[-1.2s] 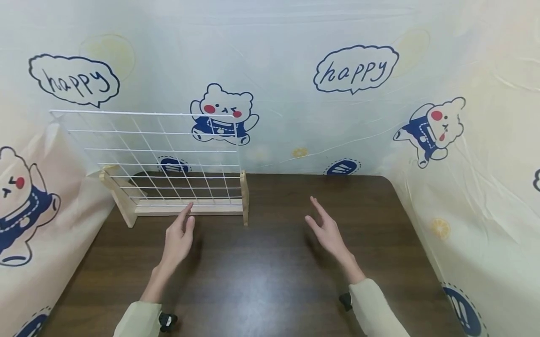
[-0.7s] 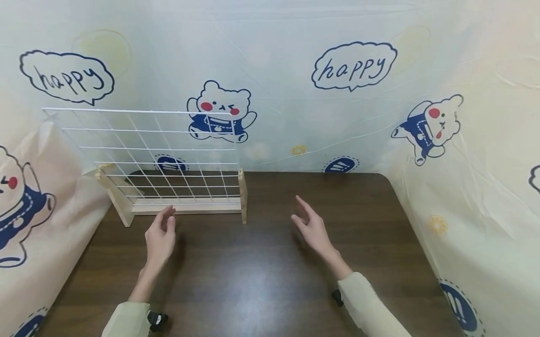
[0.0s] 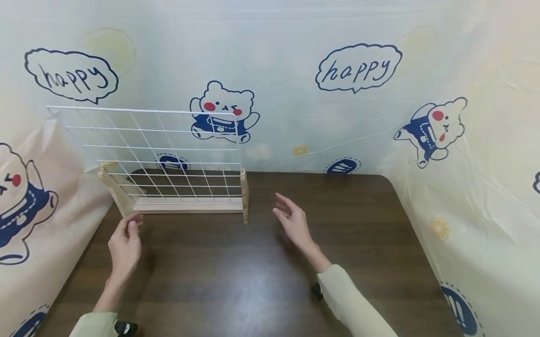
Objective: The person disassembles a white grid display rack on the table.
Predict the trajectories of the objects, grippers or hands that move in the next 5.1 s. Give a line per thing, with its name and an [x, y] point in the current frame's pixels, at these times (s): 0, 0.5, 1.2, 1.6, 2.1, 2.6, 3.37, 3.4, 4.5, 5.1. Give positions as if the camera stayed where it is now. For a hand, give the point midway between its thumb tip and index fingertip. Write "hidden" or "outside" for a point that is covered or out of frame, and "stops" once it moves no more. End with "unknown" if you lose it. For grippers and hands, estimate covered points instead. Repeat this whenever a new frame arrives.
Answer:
left hand: [127, 218] [114, 213] [91, 183] [83, 168] [83, 153] [85, 155] [86, 155] [85, 155] [79, 148] [83, 149]
right hand: [267, 202] [260, 200] [251, 174] [242, 163] [231, 162] [230, 161] [229, 161] [228, 161] [224, 156] [223, 155]

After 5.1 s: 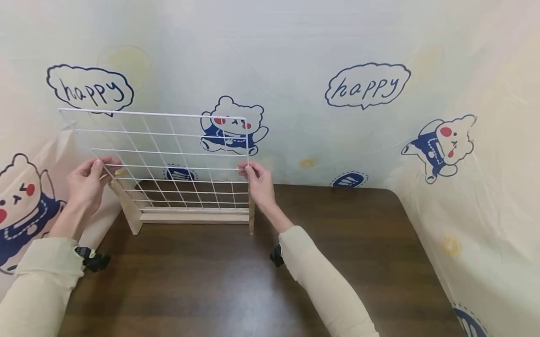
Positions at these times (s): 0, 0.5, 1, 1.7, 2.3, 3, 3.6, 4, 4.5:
white wire grid panel: [175, 166] [173, 162] [175, 159] [171, 157] [170, 154] [165, 149] [162, 144] [160, 136] [157, 131]
left hand: [96, 159] [93, 155] [93, 151] [89, 150] [87, 149] [77, 142] [75, 135] [70, 127] [63, 119]
right hand: [233, 166] [233, 160] [234, 158] [234, 157] [232, 153] [228, 145] [229, 140] [229, 133] [225, 126]

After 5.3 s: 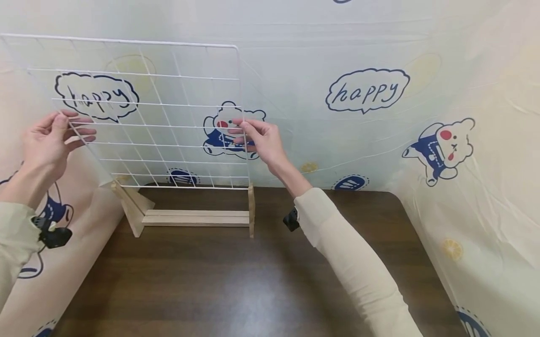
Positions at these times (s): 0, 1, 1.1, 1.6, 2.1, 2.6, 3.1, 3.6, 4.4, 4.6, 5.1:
white wire grid panel: [159, 125] [158, 119] [158, 119] [167, 125] [186, 139] [204, 153] [215, 159] [221, 168] [236, 173] [239, 176] [248, 184]
left hand: [63, 114] [56, 104] [55, 104] [64, 110] [88, 125] [114, 142] [130, 148] [141, 155] [159, 160] [163, 162] [173, 167]
right hand: [228, 122] [231, 116] [231, 116] [242, 119] [258, 131] [271, 144] [281, 152] [285, 158] [298, 165] [301, 167] [309, 177]

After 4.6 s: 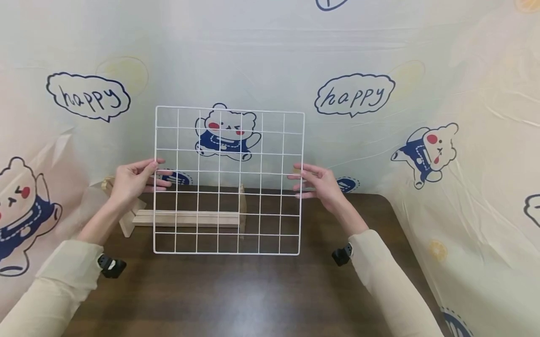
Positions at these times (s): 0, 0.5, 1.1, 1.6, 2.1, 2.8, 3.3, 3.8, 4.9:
white wire grid panel: [229, 176] [238, 185] [253, 190] [261, 195] [268, 197] [275, 201] [285, 206] [298, 215] [312, 218]
left hand: [154, 161] [163, 167] [182, 172] [191, 175] [197, 180] [205, 185] [217, 194] [227, 203] [244, 205]
right hand: [289, 169] [298, 178] [312, 182] [318, 188] [325, 190] [331, 193] [340, 201] [350, 208] [363, 210]

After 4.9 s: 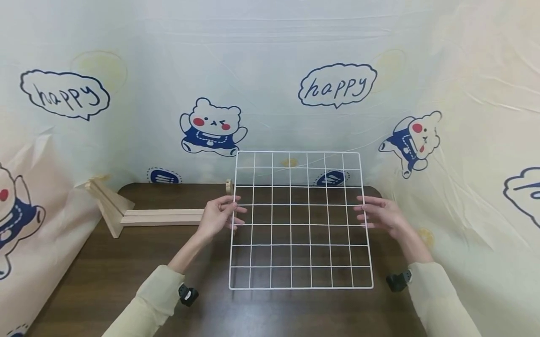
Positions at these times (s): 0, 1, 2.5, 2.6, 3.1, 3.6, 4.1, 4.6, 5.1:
white wire grid panel: [300, 212] [305, 219] [309, 224] [309, 224] [310, 226] stops
left hand: [231, 201] [241, 210] [248, 214] [247, 215] [250, 219] [251, 223] stops
right hand: [351, 202] [354, 208] [355, 214] [354, 215] [354, 218] [355, 222] stops

